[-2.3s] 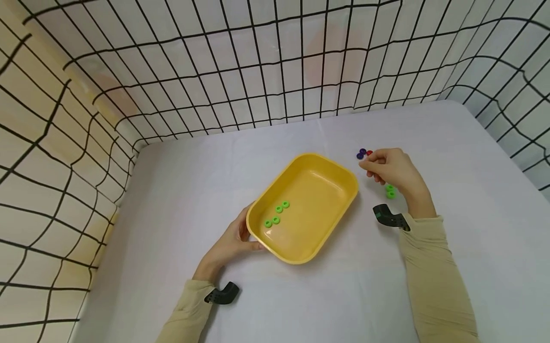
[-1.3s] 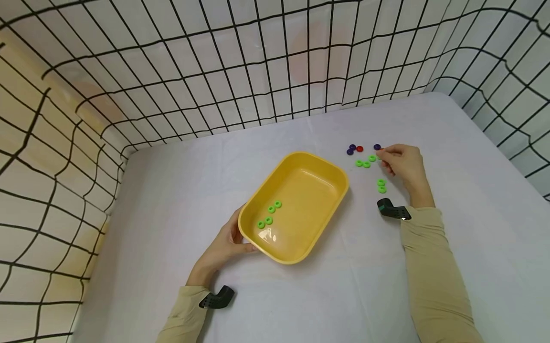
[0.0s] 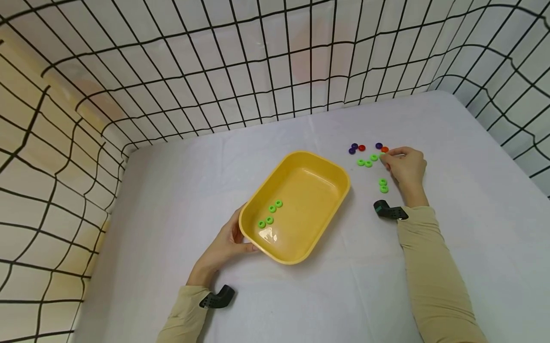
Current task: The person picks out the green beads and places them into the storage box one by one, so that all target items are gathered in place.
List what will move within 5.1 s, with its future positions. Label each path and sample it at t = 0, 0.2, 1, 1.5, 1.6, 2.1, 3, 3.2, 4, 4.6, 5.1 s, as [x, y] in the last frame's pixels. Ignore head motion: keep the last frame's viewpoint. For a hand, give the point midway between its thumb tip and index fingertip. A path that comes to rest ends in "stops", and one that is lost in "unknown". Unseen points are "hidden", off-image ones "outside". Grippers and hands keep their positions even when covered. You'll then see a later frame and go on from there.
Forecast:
green ring bead: [382, 155] [382, 155] [383, 150] [367, 144] [361, 141] [307, 136] [271, 186] [270, 193] [275, 207] stops
right hand: [388, 156] [389, 157] [387, 152] [372, 143] [365, 141] [313, 138] [276, 186] [276, 192] [280, 204] [280, 197] [316, 169]

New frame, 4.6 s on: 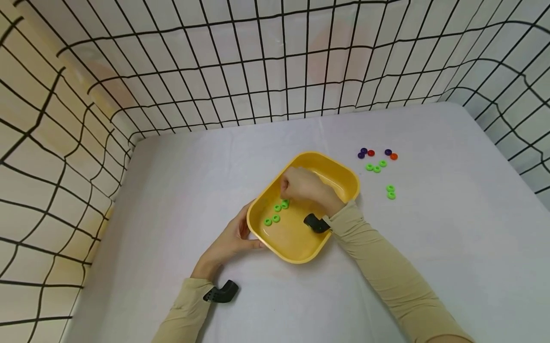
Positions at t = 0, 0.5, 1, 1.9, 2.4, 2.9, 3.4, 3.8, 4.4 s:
green ring bead: [382, 164] [382, 164] [382, 164] [383, 164] [384, 163] [382, 163] [385, 161] [383, 155] [347, 139]
right hand: [290, 196] [328, 170] [383, 152] [390, 160] [389, 161] [388, 163] [390, 160] [388, 154] [353, 140]

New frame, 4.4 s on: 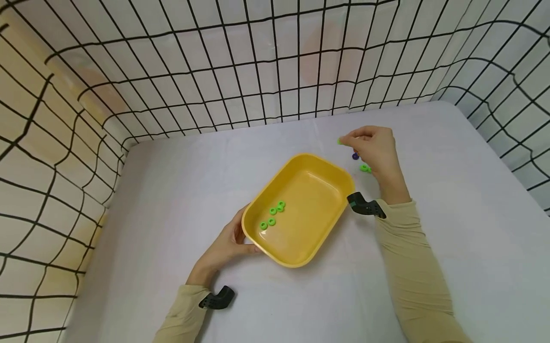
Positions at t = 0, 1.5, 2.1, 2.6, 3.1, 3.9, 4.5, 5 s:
green ring bead: [340, 141] [285, 200] stops
right hand: [345, 141] [291, 195] [286, 194] [379, 161] [399, 177] [390, 187] [386, 187] [384, 182]

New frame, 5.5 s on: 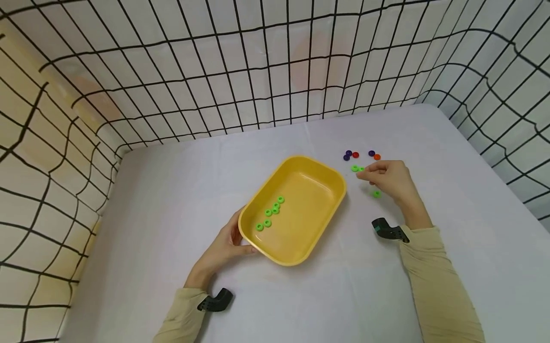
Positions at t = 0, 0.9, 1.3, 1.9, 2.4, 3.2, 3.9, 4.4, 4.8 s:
green ring bead: [359, 175] [273, 186] [282, 191] [284, 195] stops
right hand: [363, 174] [279, 185] [290, 188] [288, 192] [288, 189] [359, 162] [378, 183] [379, 191] [381, 192]

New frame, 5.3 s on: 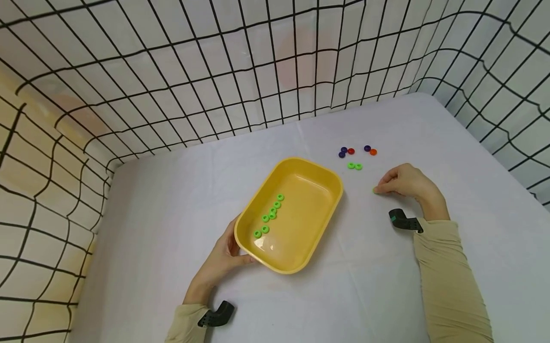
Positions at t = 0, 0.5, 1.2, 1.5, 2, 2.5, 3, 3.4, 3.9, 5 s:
green ring bead: [375, 191] [371, 191] [369, 190] [368, 188] [364, 179] [304, 160] [281, 189] [280, 189] [282, 187] [284, 186]
right hand: [380, 189] [376, 189] [374, 188] [373, 187] [369, 178] [310, 164] [289, 185] [291, 186] [293, 184] [341, 149]

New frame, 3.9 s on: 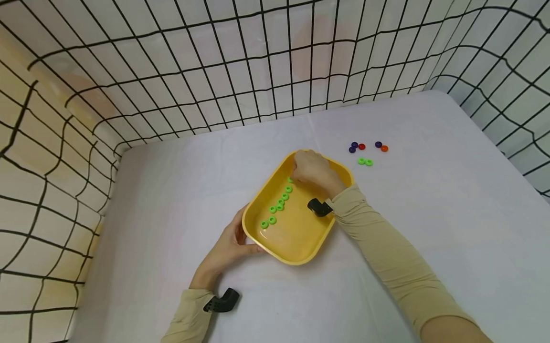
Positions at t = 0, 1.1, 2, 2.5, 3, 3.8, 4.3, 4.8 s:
green ring bead: [369, 162] [369, 162] [369, 162] [368, 161] [367, 161] [368, 162] [368, 163] [347, 157]
right hand: [303, 177] [354, 144] [374, 154] [371, 159] [372, 161] [374, 161] [373, 162] [351, 158]

